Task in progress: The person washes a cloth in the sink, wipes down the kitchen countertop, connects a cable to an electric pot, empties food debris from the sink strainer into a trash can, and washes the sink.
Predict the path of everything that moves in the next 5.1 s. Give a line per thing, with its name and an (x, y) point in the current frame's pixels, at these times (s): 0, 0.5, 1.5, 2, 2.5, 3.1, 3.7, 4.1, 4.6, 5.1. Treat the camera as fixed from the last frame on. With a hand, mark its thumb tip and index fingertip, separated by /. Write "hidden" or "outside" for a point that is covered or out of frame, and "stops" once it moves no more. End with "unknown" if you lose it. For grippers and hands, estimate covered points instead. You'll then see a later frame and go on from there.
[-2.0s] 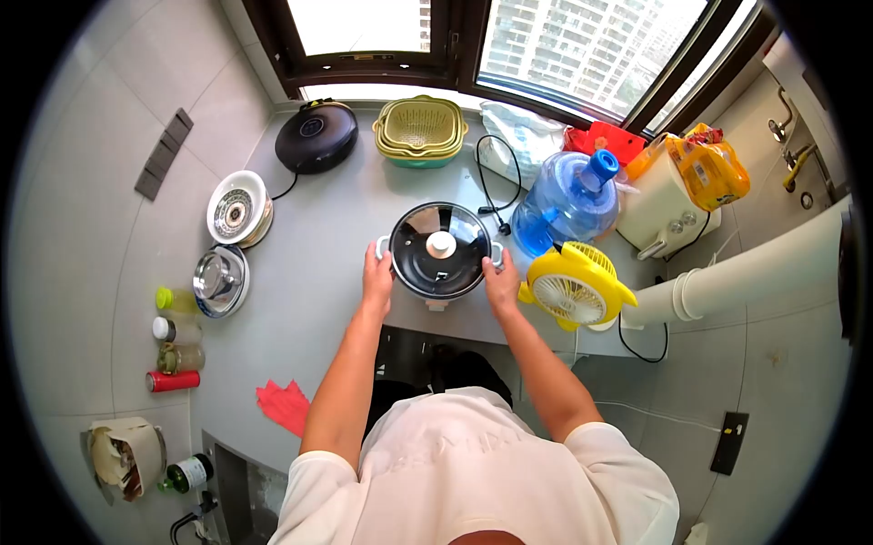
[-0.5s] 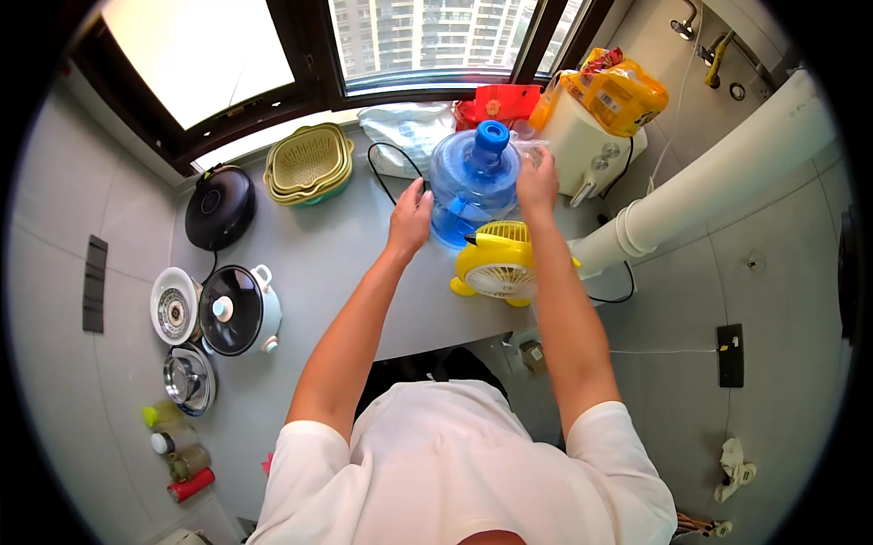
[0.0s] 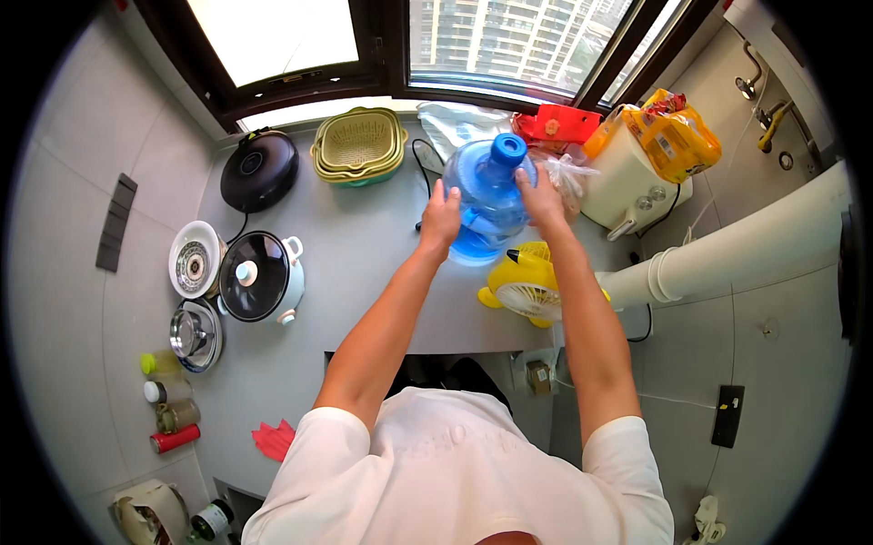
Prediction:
light blue electric pot with glass lid: (259, 277) (259, 277) (250, 280) (234, 297) (234, 297) (234, 297) (234, 298) (230, 302) (235, 300) (238, 303)
large blue water jug: (487, 195) (391, 191) stops
black power cord: (424, 166) (424, 166) (424, 166) (424, 166) (320, 206) (303, 249) (324, 261) (310, 260) stops
left hand: (457, 188)/(440, 181) (353, 205)/(342, 195) (288, 298)/(286, 283) (272, 285)/(265, 269) (290, 283)/(286, 268) (271, 292)/(266, 279) (274, 282)/(264, 277) (256, 301)/(248, 298) (251, 300)/(241, 306) (258, 299)/(249, 305)
right hand: (521, 171)/(540, 166) (409, 156)/(436, 142) (291, 253)/(288, 242) (297, 251)/(293, 241) (324, 227)/(321, 213) (304, 285)/(306, 281) (317, 302)/(316, 297) (283, 286)/(287, 283) (281, 287)/(285, 288) (275, 298)/(285, 296)

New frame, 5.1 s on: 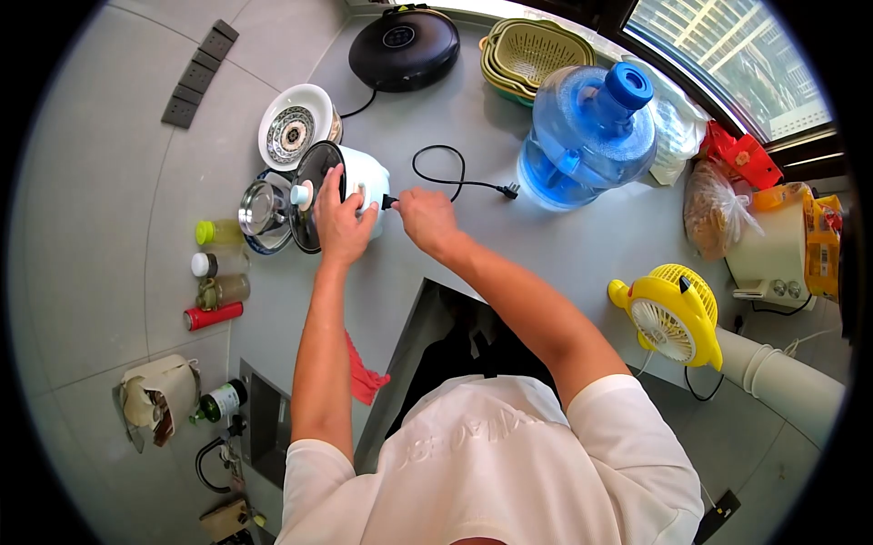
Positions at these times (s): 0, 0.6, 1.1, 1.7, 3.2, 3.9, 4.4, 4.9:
red cleaning cloth: (363, 375) (363, 375) (363, 375) (363, 375) (550, 318) (628, 239) (595, 266) (522, 301)
left hand: (374, 205)/(359, 209) (384, 202)/(372, 203) (410, 195)/(398, 188) (374, 295)/(366, 278) (428, 335)/(428, 318) (519, 253)/(522, 231) (519, 253)/(522, 232) (413, 322)/(412, 305)
right hand: (395, 207)/(407, 208) (395, 205)/(403, 207) (449, 205)/(444, 188) (439, 262)/(433, 243) (523, 287)/(564, 280) (622, 212)/(646, 215) (573, 260)/(584, 240) (504, 290)/(518, 269)

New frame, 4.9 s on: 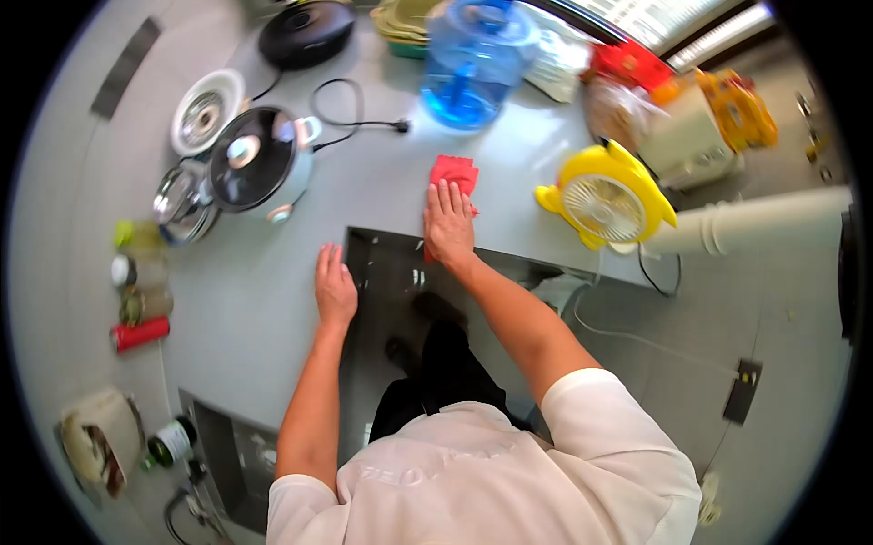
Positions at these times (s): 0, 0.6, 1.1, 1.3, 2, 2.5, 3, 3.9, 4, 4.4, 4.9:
red cleaning cloth: (452, 195) (293, 289) (297, 438) (307, 468) outside outside outside outside outside outside outside
left hand: (343, 266)/(338, 248) (307, 424)/(293, 417) (341, 519)/(328, 520) (356, 543)/(345, 544) outside outside outside outside outside outside outside
right hand: (431, 209)/(439, 184) (296, 310)/(271, 313) (307, 458)/(293, 467) (313, 487)/(300, 497) outside outside outside outside outside outside outside

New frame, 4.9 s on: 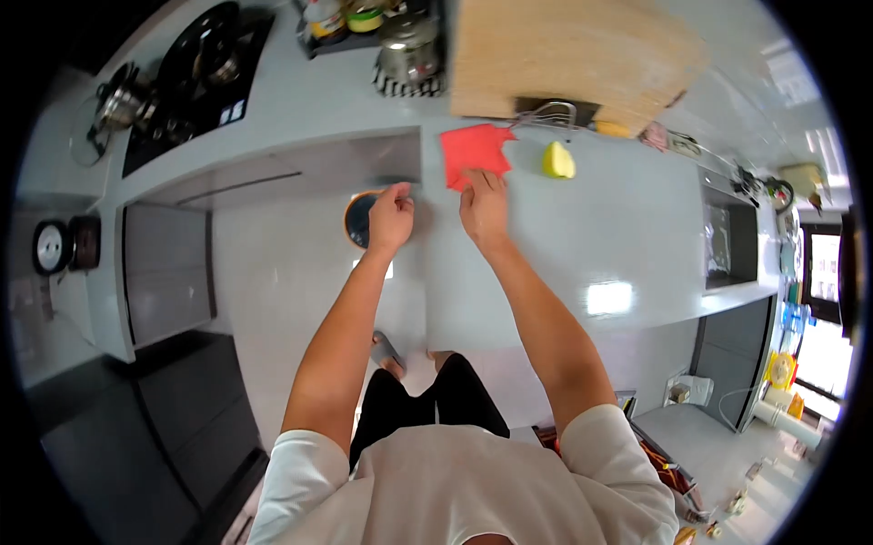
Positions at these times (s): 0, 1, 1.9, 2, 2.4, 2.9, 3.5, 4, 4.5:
orange-rimmed trash can: (363, 219) (365, 245) (538, 431) (566, 428) (657, 415) (692, 368) (673, 330) stops
left hand: (410, 198)/(406, 186) (330, 270)/(326, 261) (514, 407)/(523, 395) (549, 411)/(559, 398) (653, 395)/(658, 383) (687, 357)/(686, 345) (675, 333)/(674, 323) (737, 328)/(740, 321) (717, 253)/(717, 247)
right hand: (469, 187)/(466, 170) (383, 268)/(390, 266) (534, 455)/(536, 449) (557, 453)/(559, 447) (637, 438)/(636, 434) (677, 388)/(676, 387) (665, 345)/(664, 345) (719, 339)/(718, 338) (733, 262)/(730, 258)

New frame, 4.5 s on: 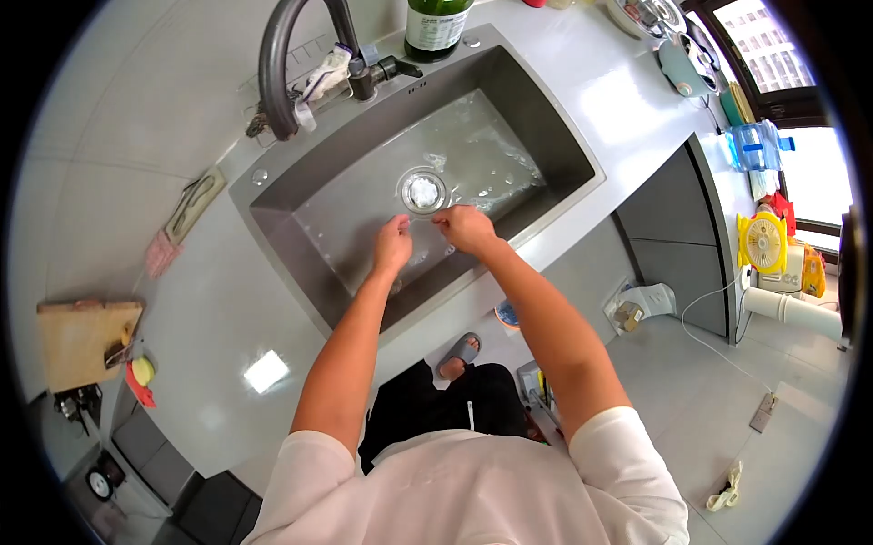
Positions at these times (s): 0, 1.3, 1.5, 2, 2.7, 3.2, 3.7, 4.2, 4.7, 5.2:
metal sink strainer: (423, 191) (424, 190) (424, 193) (422, 191) (552, 247) (556, 316) (532, 302) (533, 305) (542, 317) (581, 333)
left hand: (404, 230)/(406, 216) (404, 207)/(405, 204) (408, 201)/(407, 198) (409, 194)/(406, 196) (550, 254)/(549, 252) (531, 309)/(535, 297) (506, 307)/(512, 297) (504, 308)/(509, 298) (506, 316)/(515, 305) (538, 360)/(556, 336)
right hand: (444, 222)/(438, 216) (427, 209)/(424, 205) (430, 208)/(426, 203) (442, 204)/(436, 199) (597, 255)/(575, 245) (557, 323)/(566, 310) (532, 310)/(543, 300) (534, 317)/(541, 308) (539, 324)/(551, 314) (577, 353)/(602, 329)

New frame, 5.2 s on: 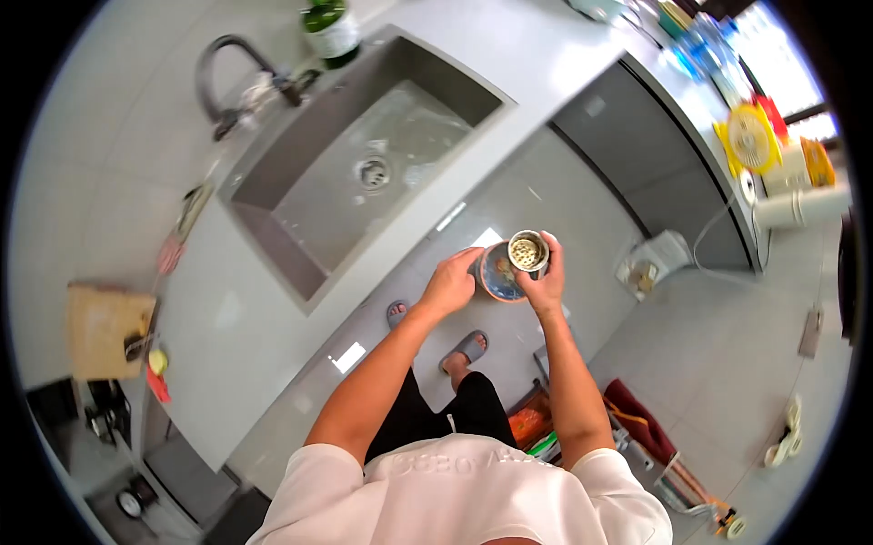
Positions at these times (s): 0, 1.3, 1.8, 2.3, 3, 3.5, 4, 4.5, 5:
metal sink strainer: (528, 252) (375, 175) stops
dark gooseneck faucet: (216, 52) (216, 52) (216, 52) (268, 75) (283, 42) (281, 22) (271, 12) stops
left hand: (466, 275)/(482, 248) (315, 194)/(318, 183) (278, 173)/(284, 171) (278, 154)/(284, 156) (337, 118)/(346, 122) (360, 74)/(374, 75) (391, 103)/(395, 104) (361, 149)/(356, 138) (363, 168)/(361, 155)
right hand: (518, 268)/(540, 235) (316, 121)/(314, 106) (255, 108)/(251, 109) (225, 108)/(216, 122) (307, 36)/(294, 61) (337, 1)/(326, 19) (412, 71)/(407, 78) (371, 123)/(374, 104) (401, 136)/(419, 121)

